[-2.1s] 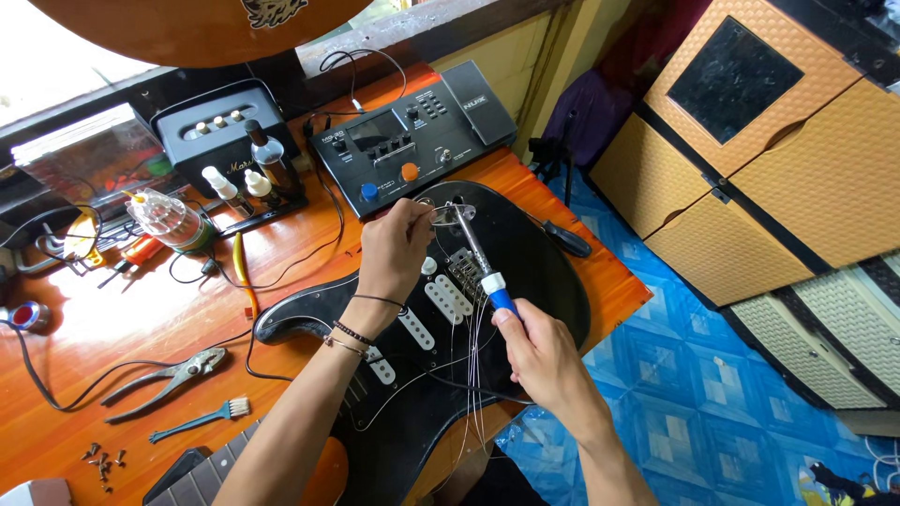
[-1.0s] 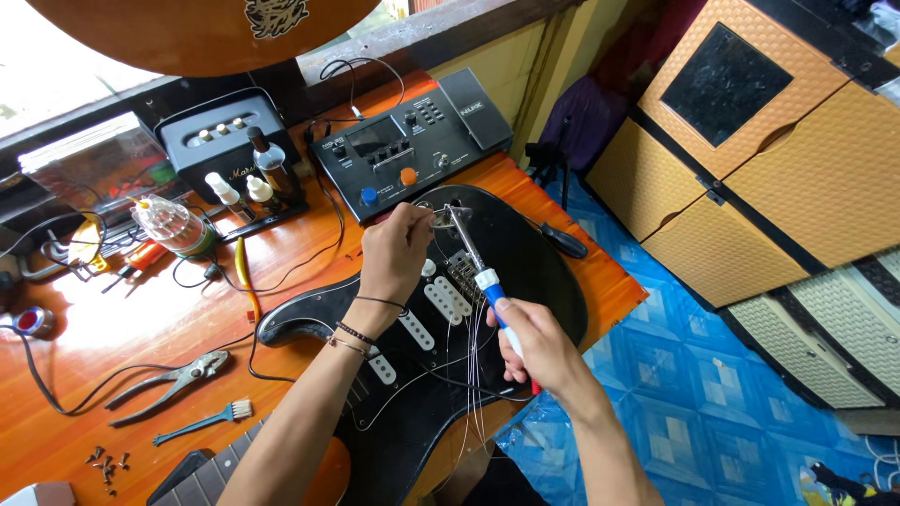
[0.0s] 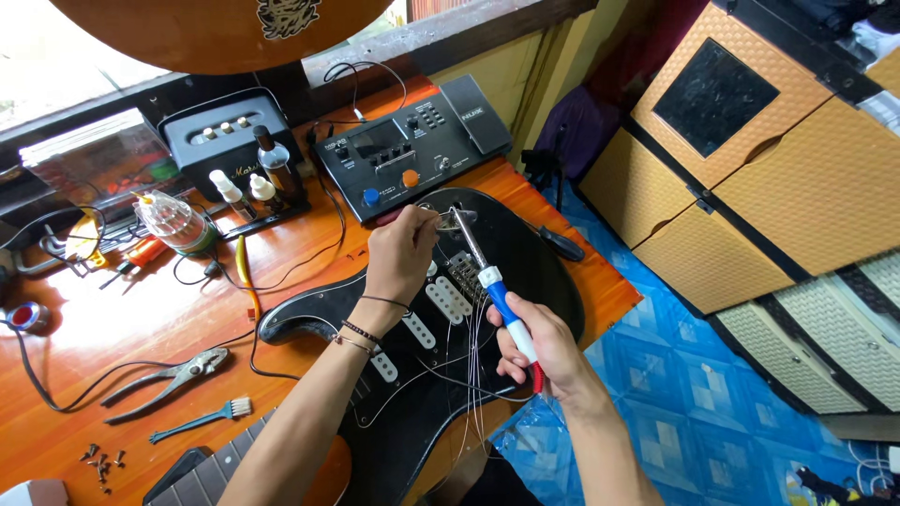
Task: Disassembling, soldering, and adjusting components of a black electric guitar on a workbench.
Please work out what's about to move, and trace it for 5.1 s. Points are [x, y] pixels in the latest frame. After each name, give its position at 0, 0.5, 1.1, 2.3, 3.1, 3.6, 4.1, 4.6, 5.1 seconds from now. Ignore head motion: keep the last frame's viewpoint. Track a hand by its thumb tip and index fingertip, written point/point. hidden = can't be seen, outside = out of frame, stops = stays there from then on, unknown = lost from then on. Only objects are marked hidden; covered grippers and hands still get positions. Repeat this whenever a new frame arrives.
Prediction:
blue and white soldering iron: [492, 281] [502, 283] [491, 281] [554, 263] [553, 271] [569, 265] [566, 270] [550, 277] [524, 266]
chrome output jack plate: [454, 219] [448, 219] [448, 219] [424, 203] [413, 194] [416, 194] [413, 202] [417, 205] [418, 209]
left hand: [434, 220]/[436, 219] [432, 219]/[433, 218] [432, 219]/[434, 217] [400, 205]/[404, 208] [393, 215]/[405, 206] [420, 210]/[409, 210] [409, 210]/[402, 211] [411, 204]/[409, 210] [402, 207]/[406, 210]
right hand: [510, 296]/[491, 325] [505, 305]/[494, 332] [491, 308]/[502, 315] [544, 324]/[542, 302] [536, 309]/[539, 287] [534, 306]/[547, 291] [557, 301]/[563, 290] [561, 311]/[565, 296] [535, 297]/[544, 279]

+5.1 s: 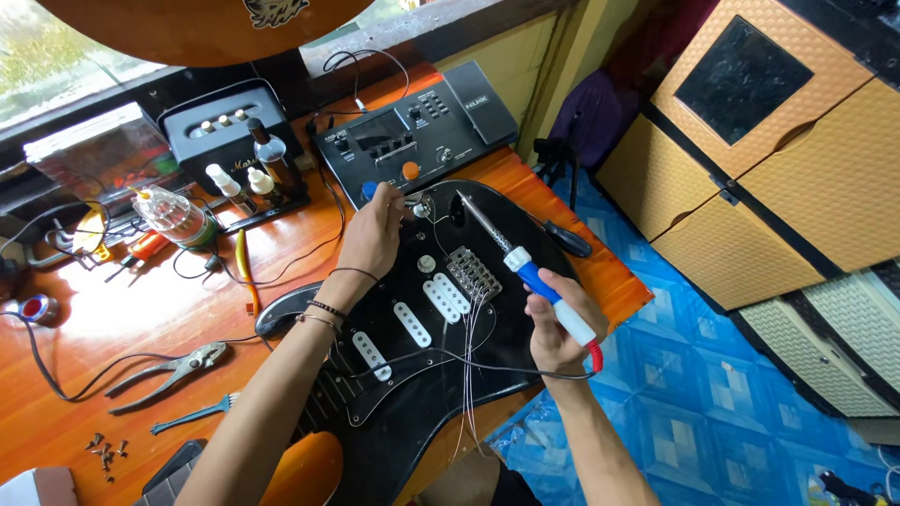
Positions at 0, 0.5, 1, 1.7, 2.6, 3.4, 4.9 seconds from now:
blue and white soldering iron: [520, 263] [504, 265] [506, 267] [515, 262] [504, 268] [497, 266] [496, 264]
chrome output jack plate: [415, 202] [420, 205] [419, 207] [413, 228] [412, 233] stops
left hand: [399, 200]/[403, 203] [402, 204]/[403, 204] [399, 205]/[403, 204] [400, 220]/[413, 212] [405, 223]/[411, 221] [406, 225]/[415, 228] [410, 224]/[416, 232]
right hand: [531, 296]/[542, 277] [529, 282]/[527, 272] [534, 281]/[531, 271] [546, 276]/[541, 266] [532, 277]/[526, 271] [522, 274]/[519, 272] [521, 275]/[519, 272]

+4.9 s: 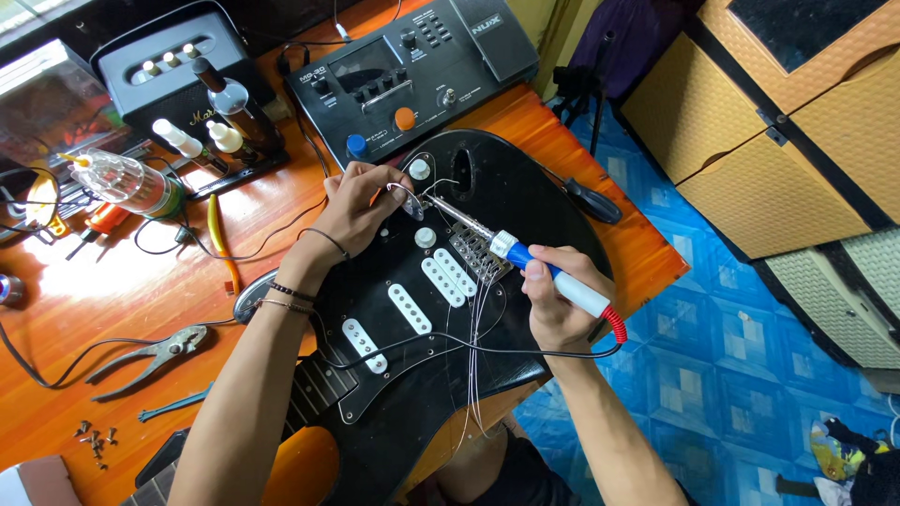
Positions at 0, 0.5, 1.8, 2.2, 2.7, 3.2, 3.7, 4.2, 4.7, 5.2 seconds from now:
right hand: [536, 262]/[533, 257] [538, 262]/[536, 258] [549, 254]/[543, 247] [558, 251]/[550, 241] [554, 247]/[543, 236] stops

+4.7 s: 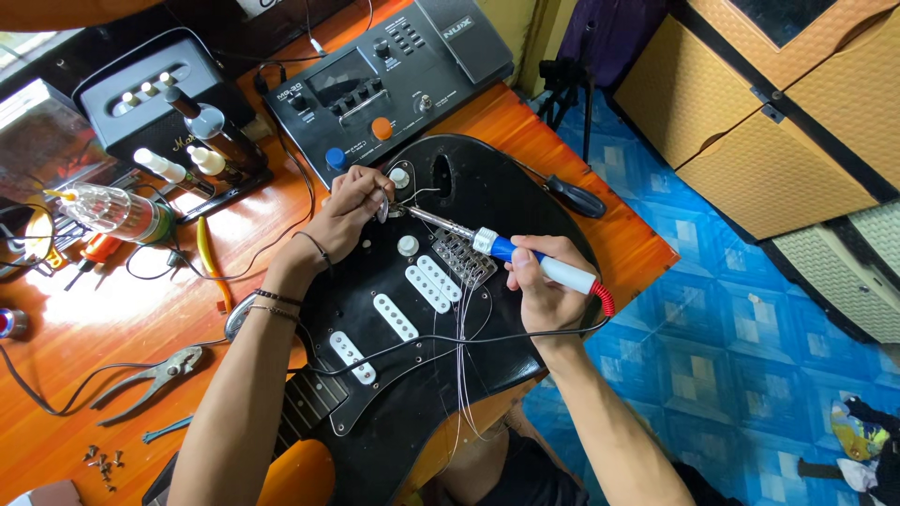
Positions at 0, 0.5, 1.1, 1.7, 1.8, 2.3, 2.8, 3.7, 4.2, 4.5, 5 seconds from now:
blue and white soldering iron: [488, 242] [488, 242] [470, 311] [429, 272] [419, 277] [394, 305] [406, 331] [409, 337] [410, 343] stops
black-handled screwdriver: [564, 191] [564, 191] [564, 191] [564, 191] [564, 191] [564, 187] [567, 240] [541, 268] [535, 283] [534, 277] [526, 271]
left hand: [378, 190]/[387, 201] [378, 189]/[387, 202] [379, 202]/[391, 199] [426, 283]/[464, 286] [420, 288]/[455, 294] [395, 325]/[405, 345] [408, 349]/[405, 376] [408, 356]/[404, 385] [412, 362]/[409, 389] stops
right hand: [527, 252]/[517, 243] [528, 251]/[516, 243] [482, 355]/[493, 330] [427, 335]/[418, 325] [433, 347]/[412, 326] [571, 197]/[574, 176] [574, 255]/[565, 221] [540, 291]/[540, 253] [537, 301]/[537, 268] [531, 301]/[530, 263] [521, 293]/[521, 257]

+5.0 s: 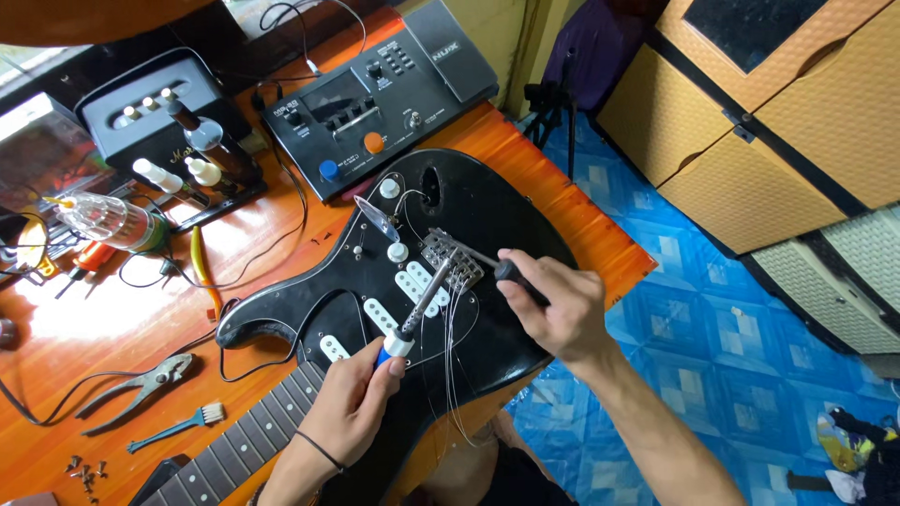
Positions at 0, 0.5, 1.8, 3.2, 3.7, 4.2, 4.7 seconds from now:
blue and white soldering iron: [398, 343] [396, 341] [391, 347] [360, 334] [370, 286] [365, 290] [366, 293]
black-handled screwdriver: [505, 268] [513, 270] [503, 278] [485, 278] [469, 222] [467, 213] [466, 222]
left hand: [400, 361]/[392, 389] [403, 359]/[392, 386] [398, 364]/[388, 388] [379, 344]/[364, 367] [383, 296]/[383, 304] [377, 298]/[378, 305] [379, 302]/[379, 309]
right hand: [500, 290]/[500, 257] [516, 286]/[516, 258] [509, 293]/[510, 260] [486, 297]/[487, 265] [474, 229]/[468, 211] [469, 222]/[468, 204] [469, 226]/[465, 211]

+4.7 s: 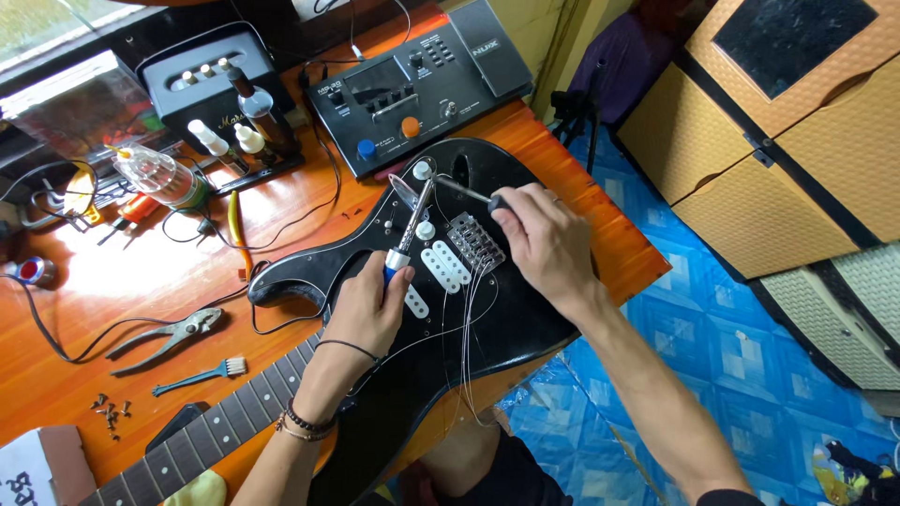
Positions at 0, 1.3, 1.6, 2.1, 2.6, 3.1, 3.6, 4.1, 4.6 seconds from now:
black-handled screwdriver: [496, 204] [516, 202] [508, 206] [510, 208] [510, 207] [510, 212] [517, 205] [523, 207] [526, 208]
left hand: [407, 270]/[405, 279] [412, 280]/[409, 302] [412, 276]/[409, 301] [412, 276]/[409, 299] [414, 280]/[409, 298] [409, 279]/[405, 290] [413, 282]/[406, 281] [411, 285]/[405, 281] [409, 288]/[404, 281]
right hand: [500, 207]/[496, 194] [510, 212]/[510, 196] [510, 211]/[508, 195] [507, 216]/[507, 198] [508, 219]/[510, 201] [508, 225]/[510, 206] [512, 222]/[512, 203] [518, 223]/[517, 206] [519, 223]/[520, 204]

